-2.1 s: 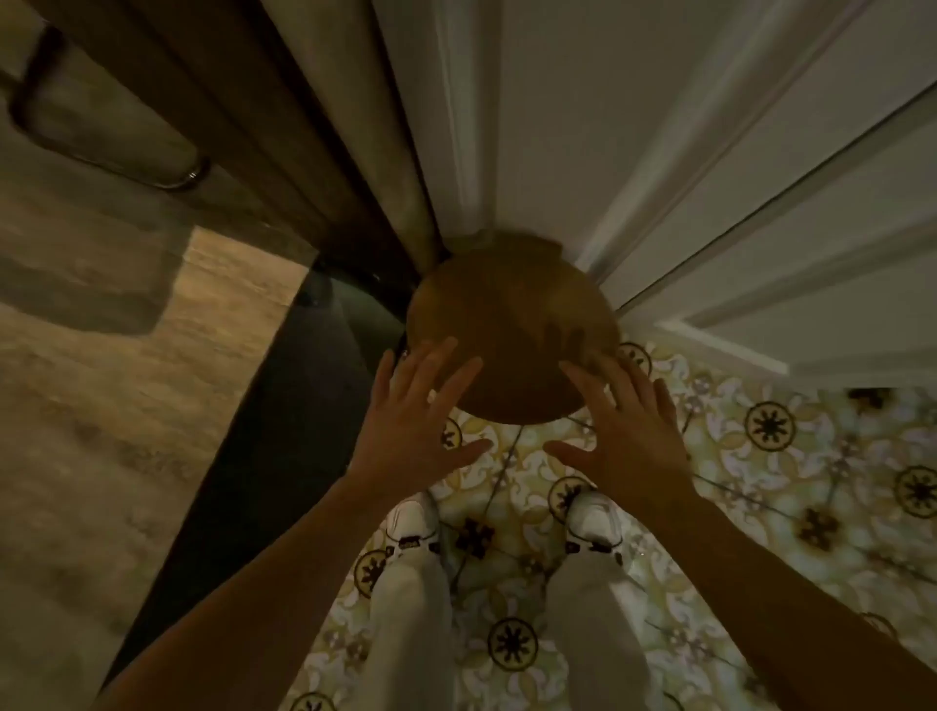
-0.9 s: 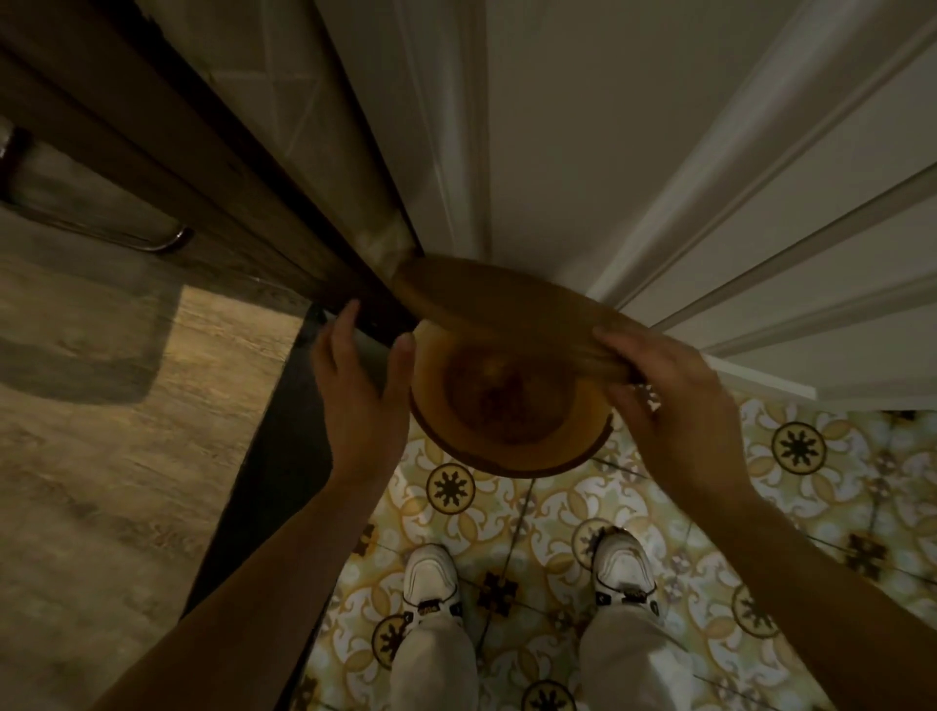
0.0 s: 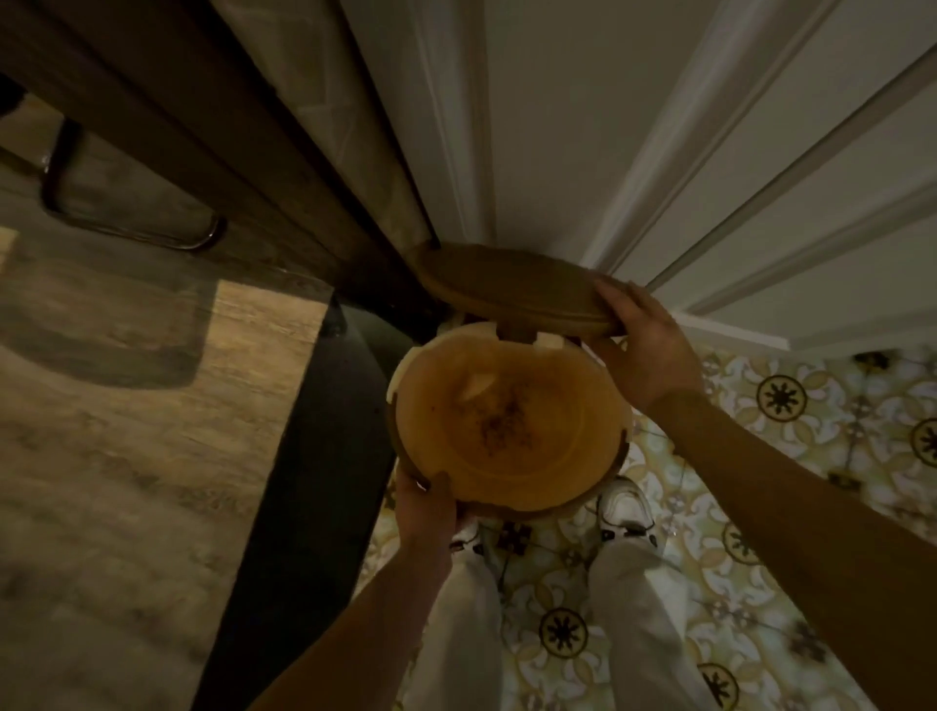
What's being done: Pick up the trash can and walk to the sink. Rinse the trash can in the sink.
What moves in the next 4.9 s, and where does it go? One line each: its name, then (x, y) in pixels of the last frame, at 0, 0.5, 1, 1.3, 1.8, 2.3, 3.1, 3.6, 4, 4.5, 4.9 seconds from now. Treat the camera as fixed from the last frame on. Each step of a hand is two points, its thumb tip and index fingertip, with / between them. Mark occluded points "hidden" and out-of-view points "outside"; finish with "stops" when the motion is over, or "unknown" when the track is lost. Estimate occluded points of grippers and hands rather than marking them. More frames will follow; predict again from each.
cream trash bucket with TRASH label: (508, 421) (546, 553) hidden hidden hidden hidden hidden hidden hidden hidden hidden
round brown trash can lid: (520, 289) (529, 350) (529, 350) hidden hidden hidden hidden hidden hidden hidden hidden
left hand: (441, 478)/(414, 452) (438, 586)/(423, 544) unknown
right hand: (587, 339)/(600, 287) (652, 443)/(703, 369) unknown

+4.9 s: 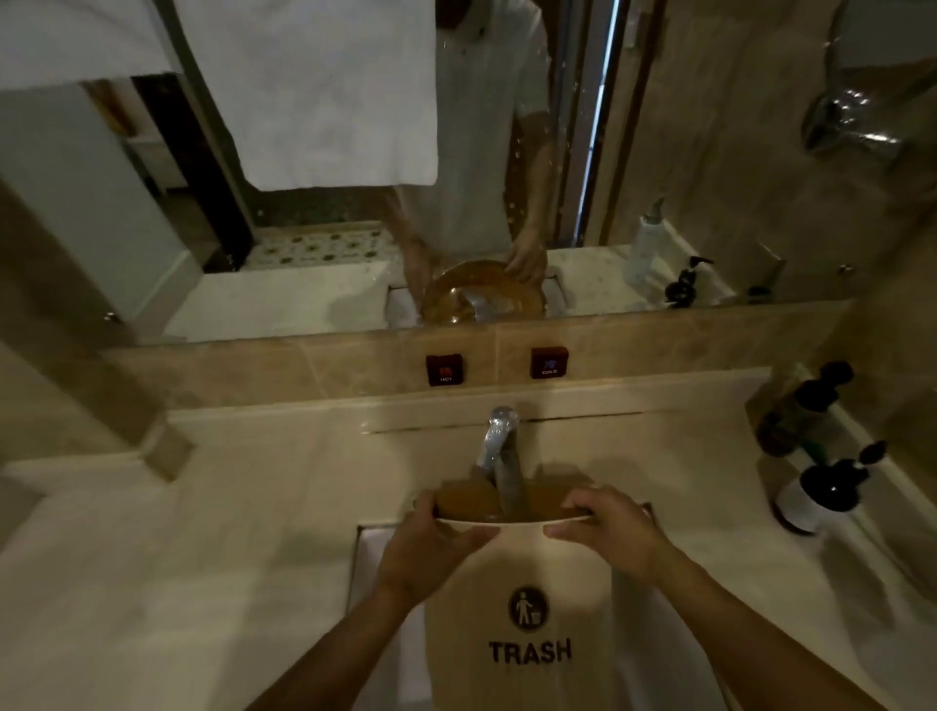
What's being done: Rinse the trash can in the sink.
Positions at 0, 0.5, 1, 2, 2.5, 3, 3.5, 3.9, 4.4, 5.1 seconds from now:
cream trash bucket with TRASH label: (520, 601) (544, 627) stops
left hand: (493, 528)/(454, 505) (512, 569)/(458, 509) (487, 470)/(495, 417) (510, 553)/(483, 545) (509, 564)/(478, 542) (512, 556)/(478, 542) (512, 547)/(477, 548) stops
right hand: (544, 528)/(562, 528) (537, 554)/(555, 535) (507, 556)/(515, 529) (505, 545)/(521, 528) (499, 543)/(519, 526) (499, 543)/(520, 524) (501, 548)/(537, 533) (502, 547)/(550, 544) stops

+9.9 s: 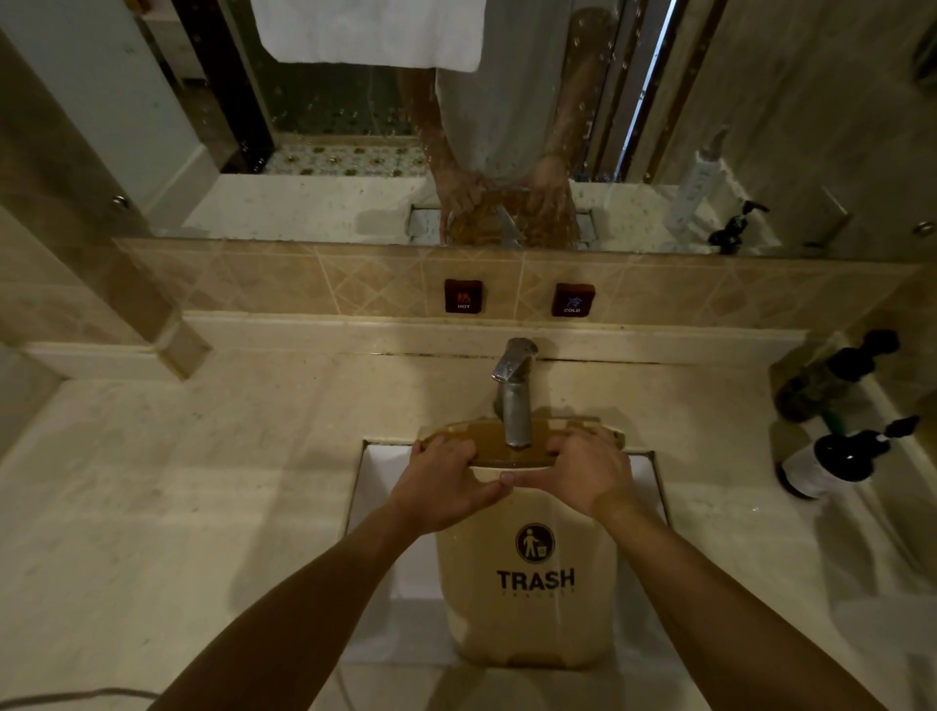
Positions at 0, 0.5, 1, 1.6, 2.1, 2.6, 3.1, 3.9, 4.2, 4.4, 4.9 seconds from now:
cream trash bucket with TRASH label: (527, 544) (527, 544) (527, 545) (527, 545) (527, 545) (526, 544) (527, 544) (439, 542) (398, 548) (376, 562) (443, 644)
left hand: (511, 473)/(476, 474) (512, 474)/(476, 473) (511, 474)/(474, 474) (510, 474)/(475, 474) (511, 474)/(474, 474) (481, 410)/(481, 437) (503, 382)/(504, 406) (512, 470)/(475, 461) (500, 475)/(437, 445) (485, 489)/(417, 453) (465, 644)/(381, 619)
right hand: (501, 477)/(543, 473) (501, 476)/(541, 469) (500, 478)/(547, 471) (500, 477)/(543, 466) (499, 476)/(541, 465) (499, 476)/(541, 465) (499, 472)/(538, 470) (496, 469)/(517, 475) (481, 476)/(491, 478) (467, 484)/(482, 493) (545, 600)/(589, 560)

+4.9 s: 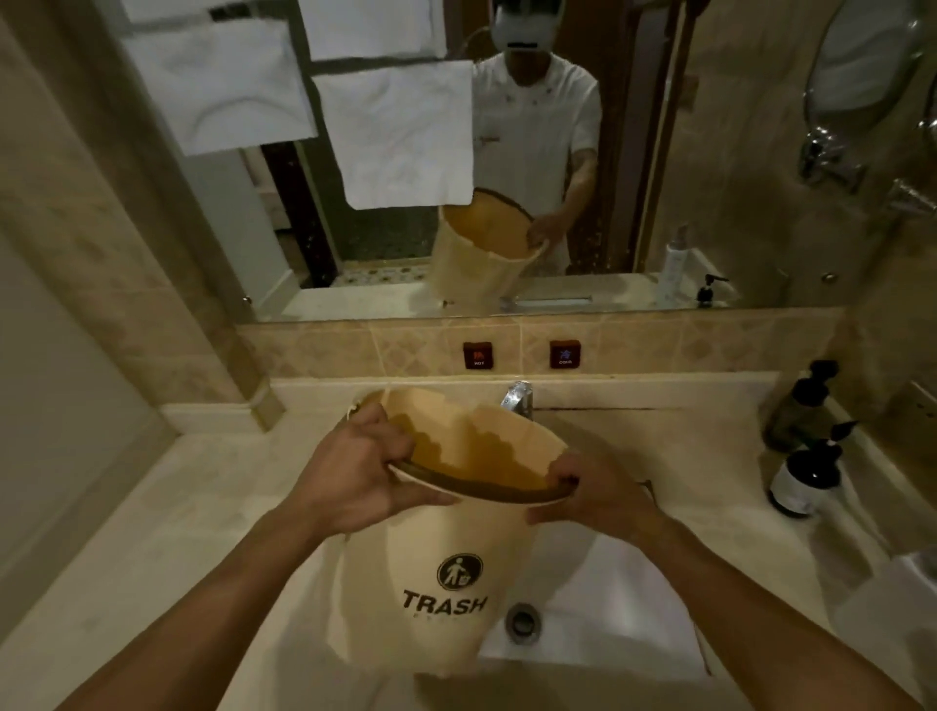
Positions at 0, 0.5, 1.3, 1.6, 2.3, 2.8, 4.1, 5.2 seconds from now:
cream trash bucket with TRASH label: (444, 531) (513, 554) (502, 534) (474, 537) (481, 556) (506, 552) (507, 558) (469, 543)
left hand: (451, 499)/(403, 486) (463, 498)/(430, 488) (465, 474)/(430, 467) (451, 469)/(420, 454) (452, 482)/(425, 474) (454, 479)/(432, 472) (450, 492)/(417, 492) (442, 470)/(405, 468)
right hand: (519, 522)/(556, 505) (552, 495)/(597, 473) (549, 467)/(576, 457) (532, 485)/(570, 477) (526, 503)/(574, 487) (525, 475)/(572, 458) (526, 483)/(567, 461) (518, 468)/(550, 449)

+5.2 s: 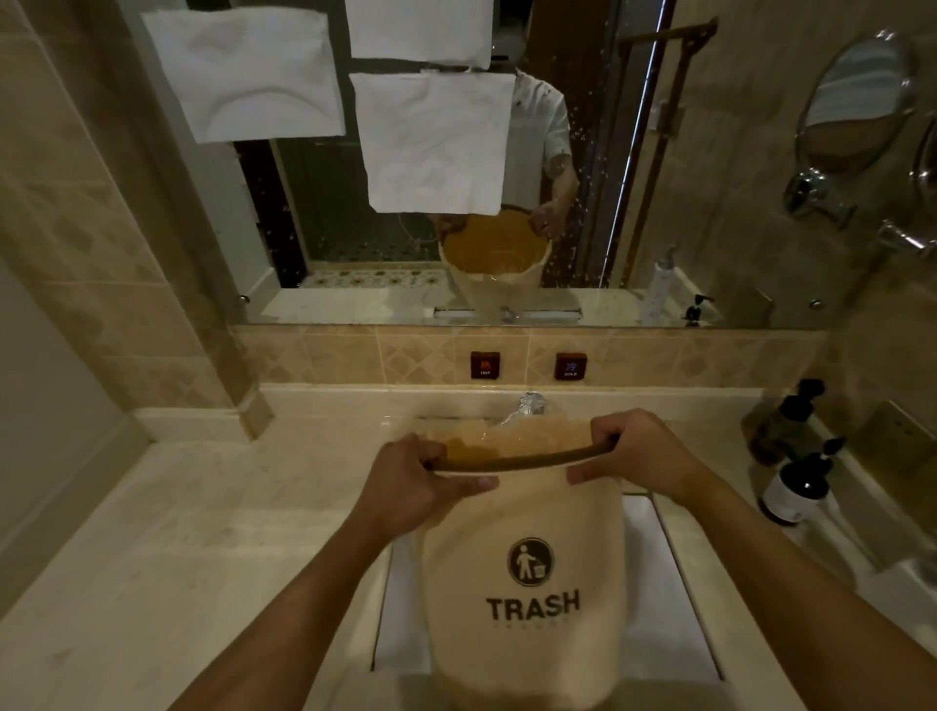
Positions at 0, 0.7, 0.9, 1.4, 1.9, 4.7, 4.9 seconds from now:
cream trash bucket with TRASH label: (524, 560) (513, 562) (530, 551) (513, 558) (486, 537) (377, 534) (411, 523)
left hand: (493, 485)/(455, 483) (485, 487)/(445, 477) (484, 499)/(442, 494) (493, 522)/(446, 499) (516, 516)/(465, 489) (487, 466)/(464, 433) (496, 436)/(467, 415)
right hand: (566, 483)/(601, 464) (558, 492)/(597, 473) (555, 481)/(592, 458) (565, 527)/(606, 497) (562, 548)/(578, 523) (473, 528)/(462, 532) (510, 481)/(504, 494)

